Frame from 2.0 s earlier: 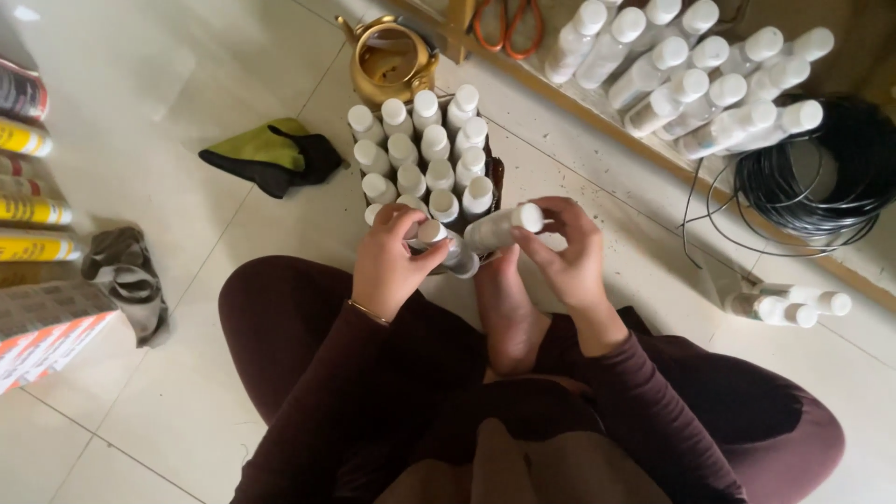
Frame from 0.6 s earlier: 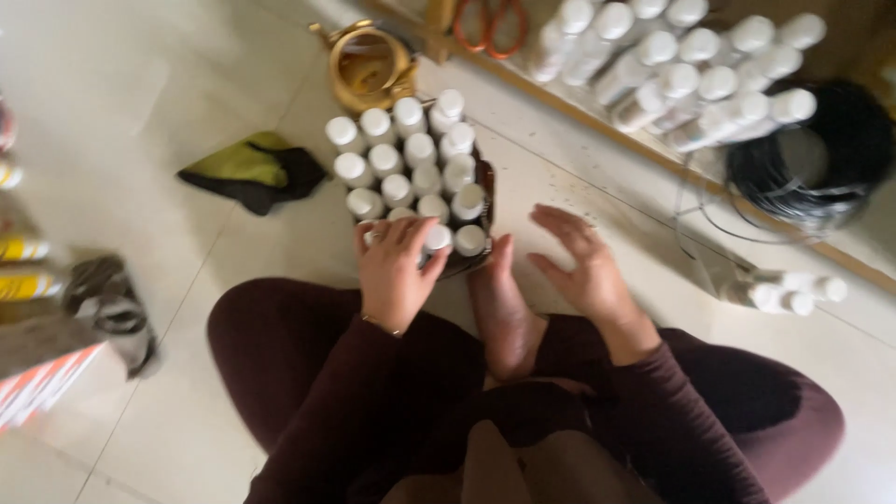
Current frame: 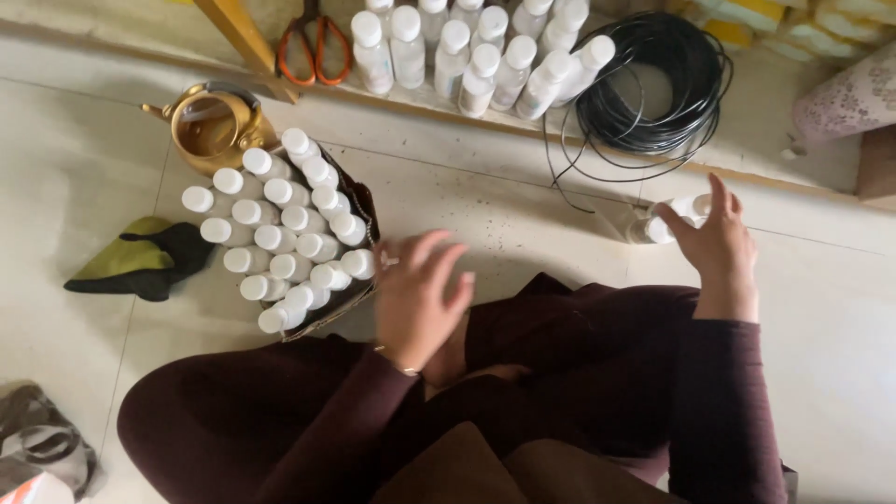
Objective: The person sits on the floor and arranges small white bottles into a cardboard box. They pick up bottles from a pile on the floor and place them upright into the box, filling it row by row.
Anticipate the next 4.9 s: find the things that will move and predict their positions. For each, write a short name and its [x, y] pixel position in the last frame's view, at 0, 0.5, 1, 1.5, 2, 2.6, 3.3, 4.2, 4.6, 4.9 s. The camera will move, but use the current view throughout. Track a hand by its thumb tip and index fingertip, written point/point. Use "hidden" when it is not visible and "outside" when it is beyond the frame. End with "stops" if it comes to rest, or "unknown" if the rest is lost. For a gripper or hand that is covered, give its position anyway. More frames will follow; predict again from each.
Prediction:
small white bottle: [686, 213] [591, 260] [494, 285] [427, 34] outside outside outside stops
small white bottle: [644, 227] [560, 268] [436, 261] [321, 176] outside outside outside outside stops
small white bottle: hidden hidden hidden hidden hidden hidden [386, 32] [380, 20] [387, 23] [361, 7]
left hand: [468, 269]/[461, 251] [553, 263]/[576, 215] [448, 286]/[446, 239] [332, 190]/[313, 146] outside outside outside [392, 5]/outside [386, 4]/outside [350, 3]/outside
right hand: [661, 205]/[714, 175] [577, 263]/[571, 238] [501, 276]/[502, 265] [479, 43]/[482, 15] outside outside outside outside outside outside

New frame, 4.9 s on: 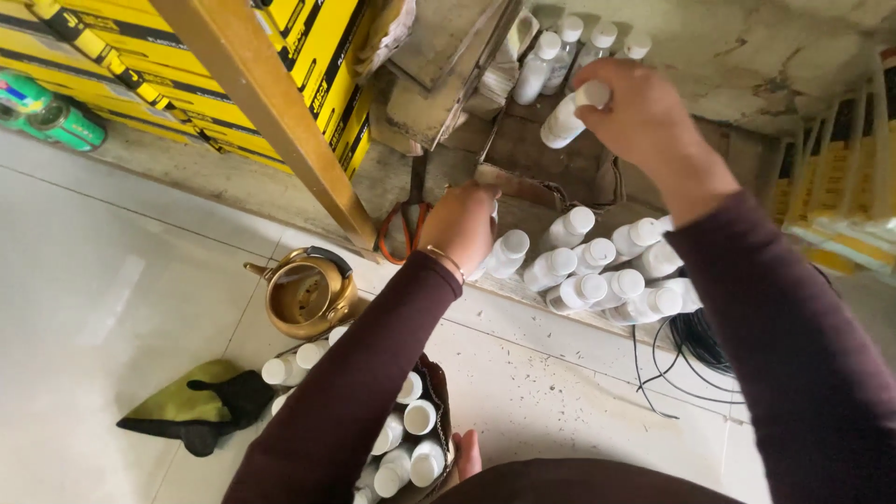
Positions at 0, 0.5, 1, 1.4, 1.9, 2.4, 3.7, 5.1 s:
small white bottle: [571, 116] [537, 94] [535, 87] stops
small white bottle: [486, 217] [501, 125] [534, 112] [519, 120] [519, 108] stops
small white bottle: hidden [472, 256] [472, 256] [481, 257] [477, 248] [543, 134] [557, 103] [557, 103]
small white bottle: hidden [683, 223] [683, 223] [683, 223] [581, 131] [580, 74] [567, 66] [567, 66]
small white bottle: [505, 255] [505, 255] [505, 255] [505, 255] hidden hidden [548, 161] [504, 144]
small white bottle: [567, 230] [567, 230] [567, 230] [567, 230] [567, 230] [567, 230] [578, 191] [538, 146]
small white bottle: hidden hidden hidden hidden [670, 225] [670, 225] [670, 225] [597, 95]
small white bottle: [550, 269] [550, 269] [550, 269] [550, 269] [550, 269] [550, 269] [550, 269] [590, 279]
left hand: [476, 214]/[497, 205] [494, 125]/[508, 85] [543, 140]/[518, 60] [486, 261]/[485, 242] [491, 242]/[480, 243] [550, 150]/[552, 120] [552, 181]/[553, 170] [587, 299]/[599, 271]
right hand: [583, 113]/[574, 89] [539, 85]/[533, 60] [524, 127]/[549, 108] [524, 132]/[535, 84] [599, 112]/[591, 86] [590, 85]/[574, 64] [589, 175]/[575, 163] [599, 88]/[600, 73]

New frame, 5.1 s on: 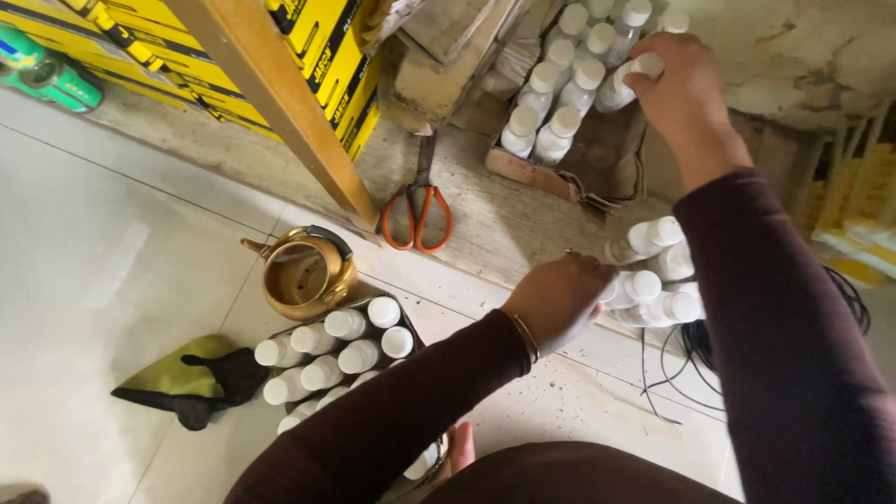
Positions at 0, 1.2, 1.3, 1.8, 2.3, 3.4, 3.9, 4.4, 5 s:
small white bottle: [626, 83] [630, 59] [630, 59] [630, 59] [630, 59] hidden hidden hidden hidden
small white bottle: [602, 284] [593, 151] [593, 151] [593, 151] [593, 151] hidden hidden hidden hidden
small white bottle: [644, 239] [628, 110] [620, 107] [622, 94] [622, 94] hidden hidden hidden hidden
small white bottle: [627, 290] [627, 290] [627, 290] [650, 252] [625, 169] [585, 132] [585, 132] hidden hidden
small white bottle: hidden [677, 233] [677, 233] [700, 228] [673, 77] [657, 86] [657, 86] hidden hidden
small white bottle: [672, 262] [672, 262] [672, 262] [672, 262] [672, 262] [690, 251] [617, 162] [603, 180] [624, 173]
small white bottle: hidden [662, 309] [662, 309] [662, 309] [662, 309] [676, 314] [638, 288] [557, 248] [595, 149]
left hand: [597, 305]/[613, 276] [651, 257]/[646, 219] [665, 295]/[650, 250] [656, 273]/[660, 234] [601, 171]/[630, 152] [701, 349]/[687, 299] [648, 308]/[648, 275] [566, 261]/[564, 226] [572, 161]/[605, 122]
right hand: [628, 75]/[631, 58] [645, 109]/[632, 81] [630, 107]/[624, 79] [708, 226]/[699, 217] [686, 70]/[684, 50] [695, 253]/[689, 226] [600, 142]/[616, 121] [586, 157]/[580, 110] [637, 183]/[635, 149]

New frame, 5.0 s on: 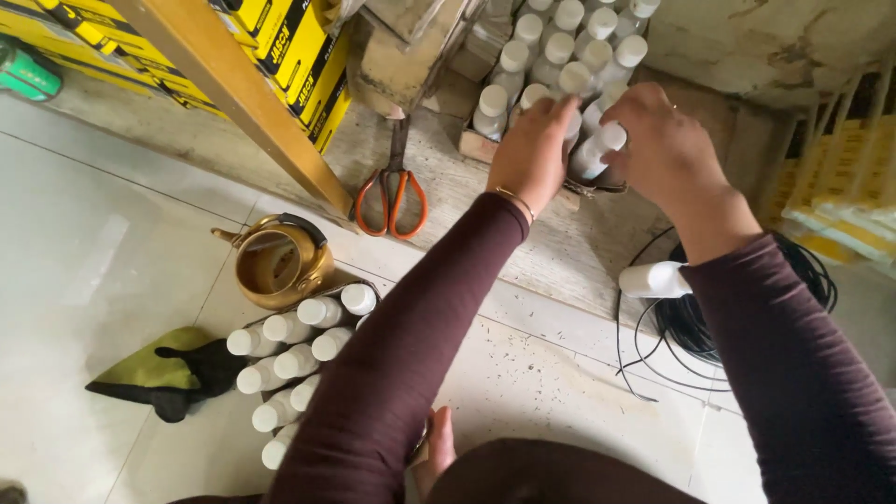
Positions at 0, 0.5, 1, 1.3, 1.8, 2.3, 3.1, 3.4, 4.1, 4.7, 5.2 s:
small white bottle: [654, 280] [654, 280] [669, 285] [680, 216] [642, 190] [630, 167] [644, 123] [687, 175] outside [312, 475] [332, 467]
left hand: [545, 139]/[577, 98] [550, 149]/[575, 102] [556, 201]/[566, 150] [564, 197]/[573, 150] [610, 146]/[629, 120] [588, 139]/[624, 97] [602, 219]/[596, 176] [603, 224]/[587, 179] [335, 488]/[315, 434] [350, 498]/[345, 478] [364, 497]/[357, 477]
right hand: [611, 161]/[608, 126] [593, 157]/[595, 122] [665, 283]/[679, 221] [690, 234]/[695, 194] [643, 206]/[647, 172] [624, 182]/[631, 151] [655, 128]/[685, 97] [693, 181]/[734, 148] outside/[354, 476] [332, 474]/[327, 435] [335, 477]/[321, 450]

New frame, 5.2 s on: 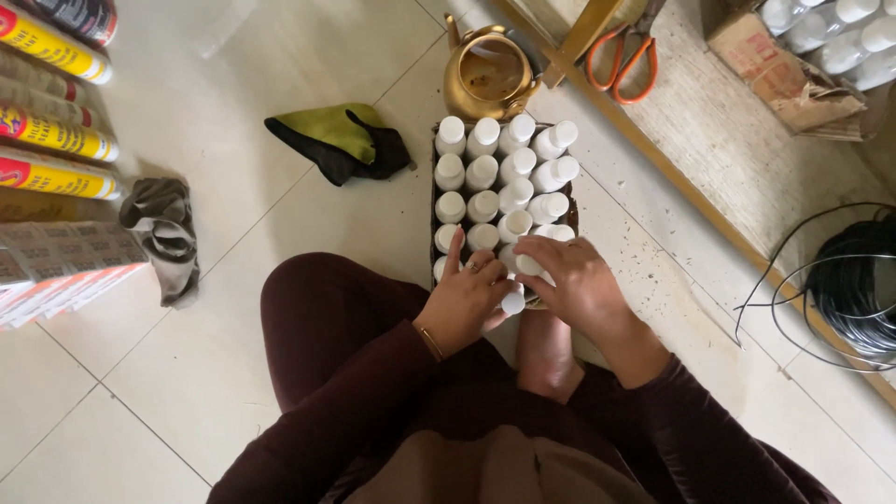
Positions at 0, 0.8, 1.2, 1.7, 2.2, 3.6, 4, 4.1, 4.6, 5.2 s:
cardboard box of bottles: [504, 213] [504, 217] [497, 217] [503, 224] [505, 225] [491, 238] [488, 247] [486, 246] [489, 238] [492, 223]
left hand: [502, 308]/[510, 288] [430, 214]/[403, 205] [442, 185]/[440, 198] [446, 186]/[440, 177] [429, 133]/[448, 133] [424, 186]/[438, 169] [420, 186]/[428, 182] [420, 184]/[426, 185] [432, 161]/[439, 181] [422, 161]/[422, 136]
right hand: [514, 273]/[516, 245] [595, 237]/[594, 221] [560, 189]/[535, 202] [595, 255]/[599, 232] [509, 302]/[504, 290] [498, 312]/[506, 293] [502, 319]/[508, 306] [504, 318]/[509, 300] [517, 310]/[586, 280] [566, 178]/[571, 151]

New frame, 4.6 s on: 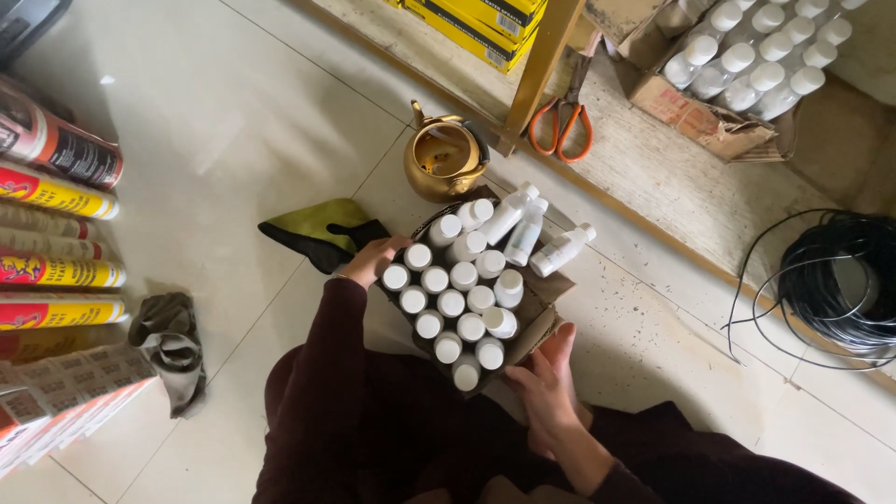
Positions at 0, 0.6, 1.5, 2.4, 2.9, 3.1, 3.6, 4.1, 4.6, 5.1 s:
small white bottle: [508, 213] [508, 213] [502, 223] [546, 188] [544, 190] [544, 190] [544, 190] [550, 188] [675, 208] [709, 182]
small white bottle: [472, 216] [472, 216] [460, 208] [519, 169] [523, 173] [523, 173] [523, 173] [527, 173] [633, 172] [663, 175]
small white bottle: [525, 232] [525, 232] [525, 232] [525, 232] [553, 226] [555, 226] [655, 147] [673, 143] stops
small white bottle: [561, 249] [561, 249] [561, 249] [561, 249] [580, 241] [579, 245] [693, 166] [715, 156] stops
left hand: [408, 237]/[419, 252] [398, 240]/[395, 218] [473, 214]/[475, 189] [522, 184]/[529, 165] [550, 237]/[545, 242] [550, 227]/[545, 227] [643, 176]/[645, 137] [534, 176]/[553, 146] [640, 181]/[658, 152] [650, 191]/[648, 133]
right hand: [510, 363]/[571, 322] [532, 231]/[532, 207] [523, 234]/[524, 210] [554, 200]/[553, 172] [562, 245]/[590, 214] [568, 247]/[588, 221] [685, 175]/[708, 146] [556, 202]/[567, 156] [696, 206]/[724, 172] [721, 198]/[783, 159]

